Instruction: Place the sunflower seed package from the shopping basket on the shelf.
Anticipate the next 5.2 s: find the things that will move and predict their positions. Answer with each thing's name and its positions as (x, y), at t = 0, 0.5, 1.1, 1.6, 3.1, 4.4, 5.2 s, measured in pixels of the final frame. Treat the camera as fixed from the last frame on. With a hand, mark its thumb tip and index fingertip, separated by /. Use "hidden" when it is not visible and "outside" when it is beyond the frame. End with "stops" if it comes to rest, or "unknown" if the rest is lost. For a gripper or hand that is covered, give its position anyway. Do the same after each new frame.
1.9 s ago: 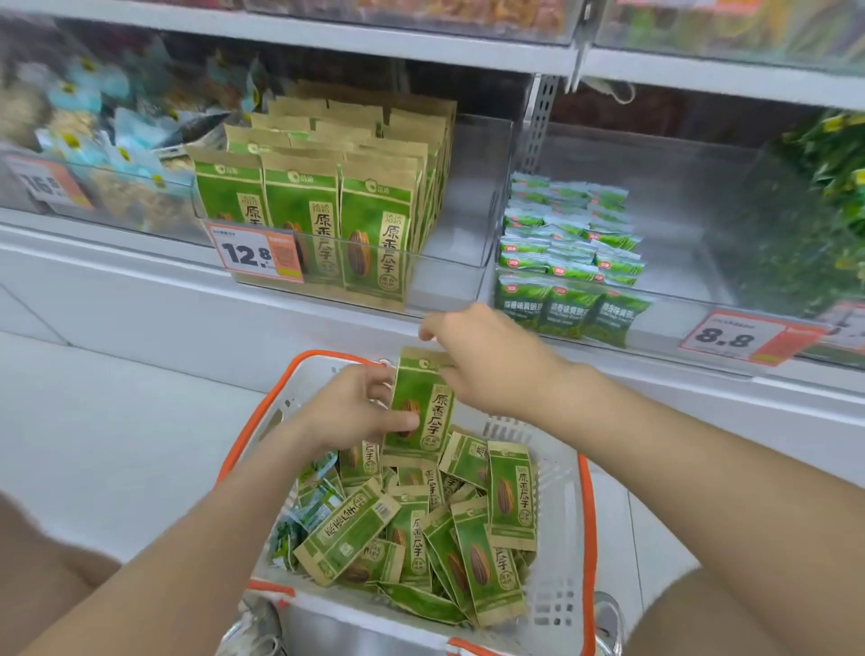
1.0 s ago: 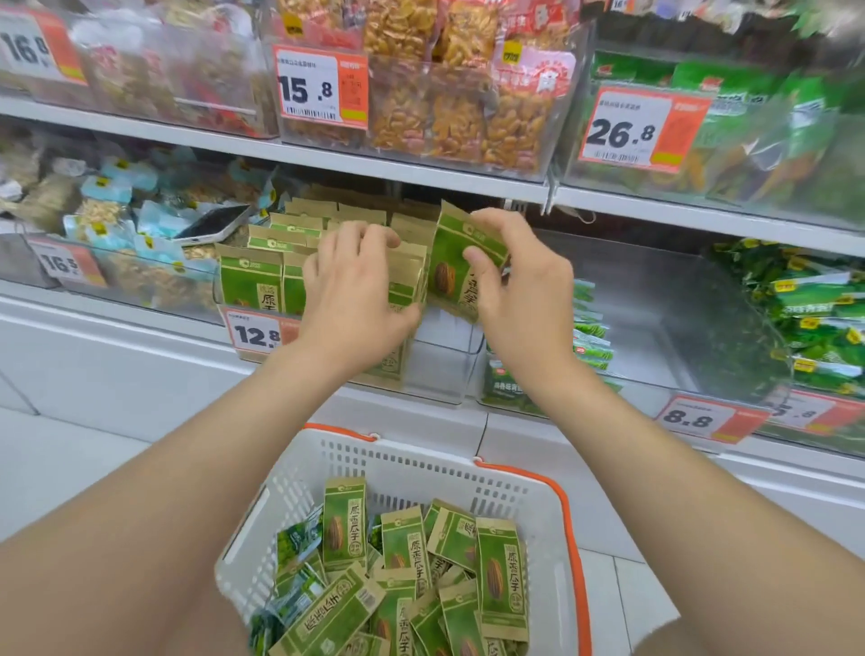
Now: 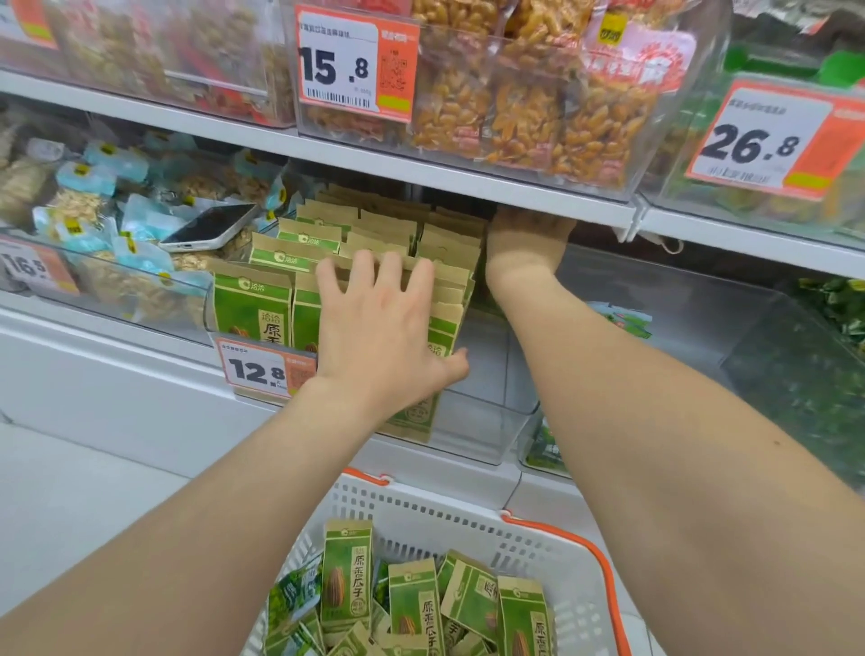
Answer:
green sunflower seed package: (492, 283) (502, 264) (502, 264) (502, 264) hidden hidden hidden
green sunflower seed package: (524, 622) (524, 622) (524, 622) outside (528, 304) (504, 266) (505, 288)
left hand: (468, 350)/(417, 280) (482, 365)/(422, 277) (449, 597)/(442, 574) (452, 647)/(448, 632) (453, 364)/(437, 328) (455, 359)/(437, 296) (463, 549)/(459, 534)
right hand: (523, 233)/(529, 203) (506, 322)/(505, 288) (519, 598)/(526, 610) outside/(502, 622) (556, 333)/(609, 287) (504, 315)/(496, 301) (492, 526)/(486, 523)

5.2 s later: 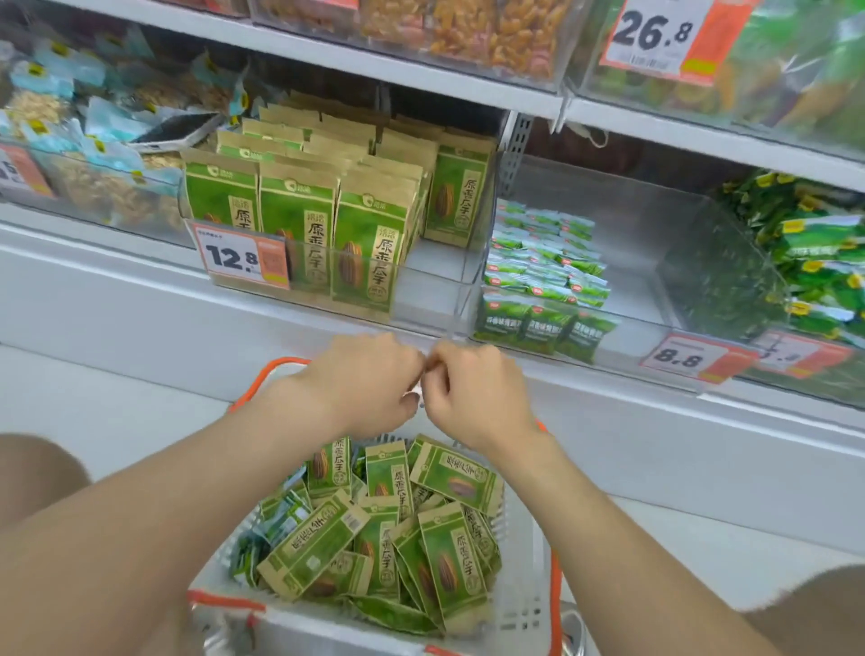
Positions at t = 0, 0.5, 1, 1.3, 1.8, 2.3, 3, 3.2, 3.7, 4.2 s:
green sunflower seed package: (454, 565) (451, 572) (426, 530) (402, 421) (404, 328) (450, 196) (440, 203) (435, 205) (447, 195) (447, 195)
left hand: (412, 390)/(411, 382) (405, 511)/(393, 500) (399, 479)/(396, 463) (411, 388)/(397, 385) (410, 267)/(425, 276) (400, 242)/(384, 172) (404, 245)/(389, 177) (404, 247)/(388, 179) (358, 374)/(355, 363) (303, 414)/(320, 415)
right hand: (436, 373)/(434, 376) (472, 570)/(423, 519) (424, 500)/(418, 497) (420, 388)/(411, 381) (428, 295)/(424, 285) (457, 183)/(470, 170) (474, 172)/(477, 131) (466, 176)/(474, 150) (406, 354)/(409, 348) (358, 444)/(348, 441)

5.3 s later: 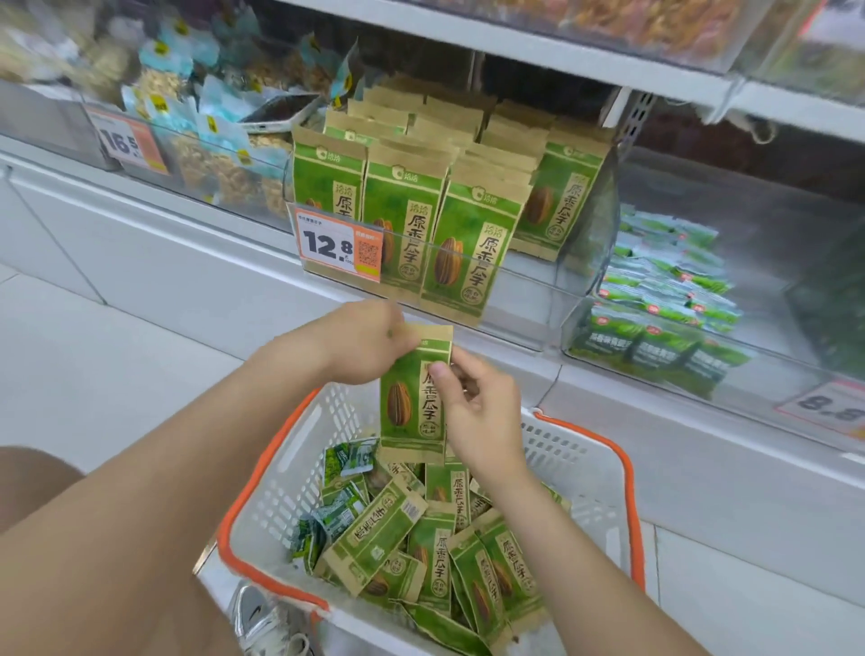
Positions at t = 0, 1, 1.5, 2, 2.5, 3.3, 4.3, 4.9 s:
green sunflower seed package: (414, 392) (569, 197) (551, 198) (567, 189) stops
green sunflower seed package: (374, 534) (374, 534) (374, 534) (374, 534) (374, 534) (369, 549) (513, 352) (645, 163)
left hand: (417, 332)/(396, 346) (514, 235)/(505, 213) (518, 228)/(502, 220) (492, 244)/(483, 245) (420, 398)/(419, 393) (372, 450)/(380, 448) (488, 351)/(471, 355) (509, 245)/(522, 219)
right hand: (438, 362)/(423, 359) (583, 182)/(599, 146) (595, 179)/(590, 138) (540, 233)/(538, 202) (441, 407)/(436, 389) (416, 559)/(377, 506) (517, 333)/(511, 327) (630, 159)/(696, 145)

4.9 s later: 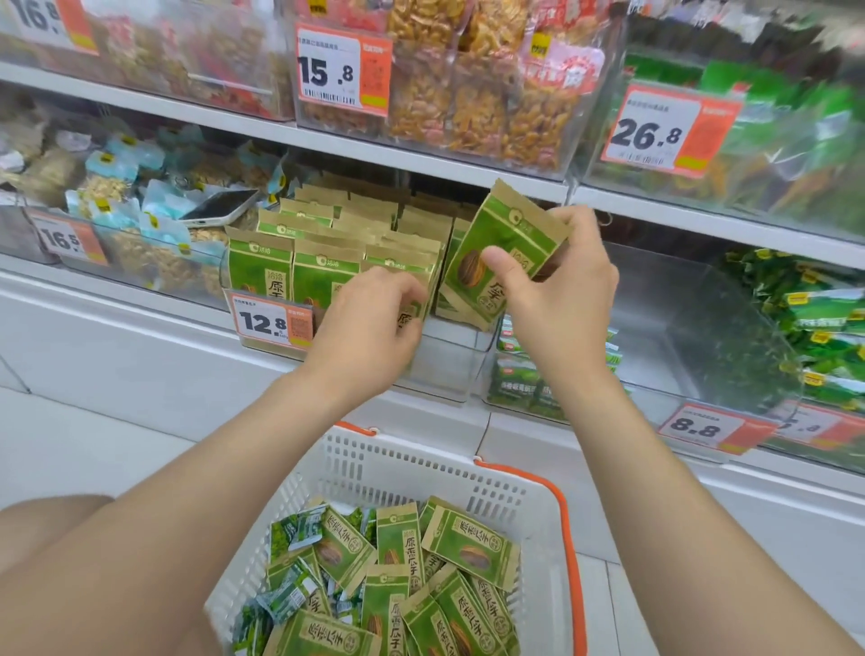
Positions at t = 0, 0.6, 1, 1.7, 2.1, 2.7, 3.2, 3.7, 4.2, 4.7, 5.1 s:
green sunflower seed package: (497, 253) (460, 278) (454, 281) (469, 281) (469, 281) (469, 281) (469, 281) (469, 281) hidden hidden hidden
green sunflower seed package: (428, 628) (428, 628) (428, 628) (428, 628) outside (421, 580) (408, 462) (442, 377) (464, 284) (460, 289) (451, 288)
left hand: (416, 316)/(425, 294) (430, 323)/(421, 330) (431, 325)/(421, 331) (394, 497)/(383, 501) (386, 519)/(388, 525) (386, 523)/(388, 518) (399, 468)/(379, 441) (413, 390)/(388, 366) (396, 346)/(408, 315) (403, 321)/(411, 316) (403, 328)/(407, 313)
right hand: (490, 249)/(535, 238) (495, 254)/(485, 241) (482, 263)/(492, 233) (447, 478)/(448, 483) (432, 645)/(400, 607) (425, 522)/(411, 525) (454, 430)/(457, 418) (459, 366)/(469, 367) (462, 271)/(481, 249) (477, 263)/(472, 248) (483, 281)/(485, 243)

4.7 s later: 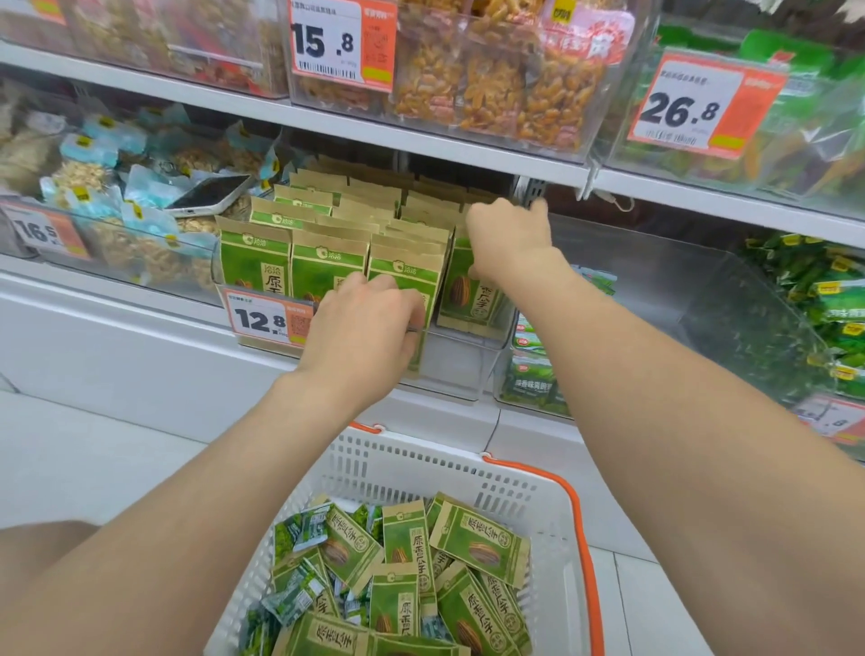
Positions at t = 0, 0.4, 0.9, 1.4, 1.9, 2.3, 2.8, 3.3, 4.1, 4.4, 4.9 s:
green sunflower seed package: (480, 542) (480, 542) (480, 542) (463, 532) (465, 542) (410, 491) (455, 400) (469, 291) (462, 288) (475, 279) (475, 279)
left hand: (412, 318)/(419, 311) (412, 325)/(415, 309) (436, 480)/(432, 481) (425, 527)/(419, 531) (427, 481)/(427, 487) (399, 425)/(386, 446) (424, 322)/(434, 344) (390, 336)/(417, 312) (409, 349)/(417, 330) (431, 450)/(424, 449) (374, 512)/(375, 522)
right hand: (488, 253)/(483, 238) (495, 272)/(497, 232) (468, 466)/(483, 471) (492, 565)/(477, 530) (463, 519)/(474, 539) (430, 467)/(434, 487) (460, 372)/(481, 350) (468, 288)/(485, 257) (498, 294)/(493, 261) (473, 428)/(465, 420) (448, 554)/(414, 506)

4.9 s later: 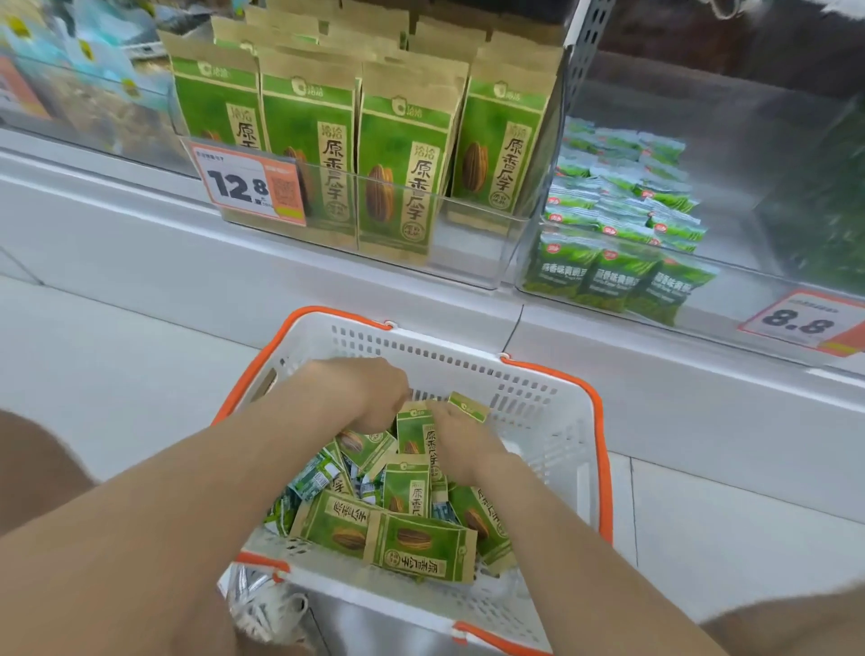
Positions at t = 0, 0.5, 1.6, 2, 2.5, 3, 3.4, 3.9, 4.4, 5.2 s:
green sunflower seed package: (419, 436) (409, 436) (503, 206) (492, 123) (478, 149) (495, 160) stops
green sunflower seed package: (480, 521) (480, 521) (480, 521) (480, 521) (480, 521) (480, 521) (480, 521) (476, 520) (446, 395) (569, 6)
left hand: (381, 405)/(383, 414) (375, 390)/(380, 400) (426, 183)/(438, 198) (391, 208)/(428, 169) (391, 219)/(430, 176) (417, 278)/(418, 270) (421, 444)/(412, 449) (429, 442)/(416, 447) (425, 340)/(412, 364) (384, 203)/(410, 171)
right hand: (458, 449)/(426, 403) (425, 426)/(427, 436) (507, 195)/(514, 105) (508, 130)/(510, 59) (507, 138)/(490, 85) (481, 246)/(471, 250) (506, 456)/(498, 460) (473, 497)/(472, 485) (467, 360)/(453, 353) (553, 78)/(624, 41)

